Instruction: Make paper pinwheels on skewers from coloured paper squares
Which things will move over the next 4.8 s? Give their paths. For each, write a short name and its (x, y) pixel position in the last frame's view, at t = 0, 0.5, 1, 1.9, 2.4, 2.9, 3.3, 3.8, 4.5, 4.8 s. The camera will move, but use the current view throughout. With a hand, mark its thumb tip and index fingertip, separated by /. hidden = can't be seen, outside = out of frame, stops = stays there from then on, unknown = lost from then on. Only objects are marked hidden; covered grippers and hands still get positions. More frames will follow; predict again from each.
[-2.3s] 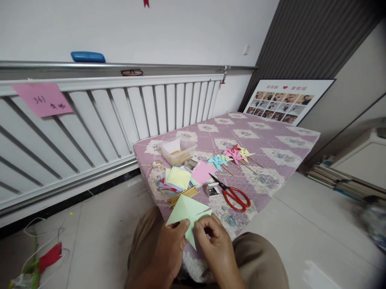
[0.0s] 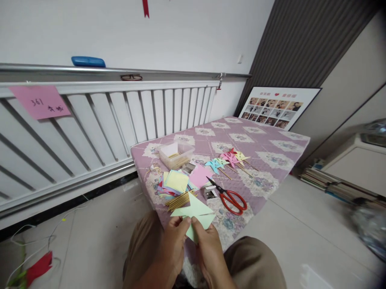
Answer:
light green paper square: (194, 215) (192, 215) (183, 209) (185, 211) (186, 212) (186, 211) (185, 215) (185, 228) (188, 240) (188, 236)
right hand: (192, 215)/(189, 212) (192, 216)/(189, 210) (199, 221)/(200, 217) (190, 221)/(190, 230) (193, 220)/(194, 230) (191, 219)/(192, 229) (208, 218)/(212, 212) (207, 235)/(203, 223) (198, 243)/(201, 252) (194, 238)/(200, 248)

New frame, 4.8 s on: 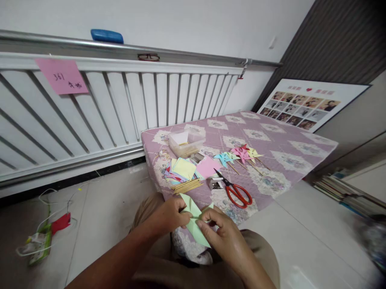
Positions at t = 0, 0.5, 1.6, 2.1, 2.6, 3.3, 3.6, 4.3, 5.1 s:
light green paper square: (194, 217) (194, 215) (196, 208) (191, 210) (186, 214) (200, 200) (202, 196) stops
left hand: (188, 217)/(190, 218) (188, 215)/(189, 217) (191, 209)/(192, 211) (189, 210)/(191, 210) unknown
right hand: (199, 219)/(204, 228) (198, 216)/(202, 222) (196, 210)/(203, 182) (195, 212)/(198, 184) (189, 219)/(193, 190) (226, 192)/(222, 194) (223, 187)/(219, 189) (221, 184)/(216, 185) (218, 184)/(215, 186)

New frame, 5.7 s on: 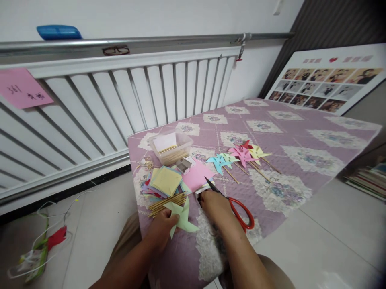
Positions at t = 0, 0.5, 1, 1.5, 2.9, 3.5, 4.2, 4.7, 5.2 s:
right hand: (203, 199)/(202, 200) (203, 199)/(201, 200) (203, 197)/(201, 200) (206, 200)/(204, 202) (201, 198)/(199, 203) (211, 202)/(210, 208) (203, 217)/(201, 222) (198, 213)/(196, 219) (196, 211)/(199, 214)

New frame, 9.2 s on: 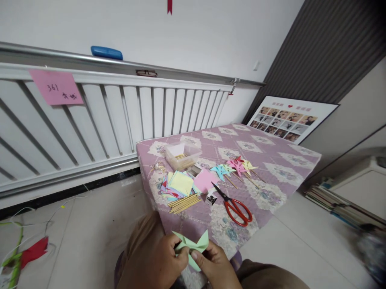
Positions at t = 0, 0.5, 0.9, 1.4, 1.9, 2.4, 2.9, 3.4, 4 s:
light green paper square: (192, 247) (190, 250) (192, 250) (196, 248) (194, 248) (192, 248) (192, 251) (191, 250) (197, 240)
right hand: (191, 252)/(186, 245) (192, 257)/(185, 251) (195, 257)/(186, 249) (198, 257)/(188, 252) (206, 257)/(187, 252) (196, 256)/(186, 253) (196, 260)/(185, 255) (195, 256)/(186, 255) (198, 244)/(193, 238)

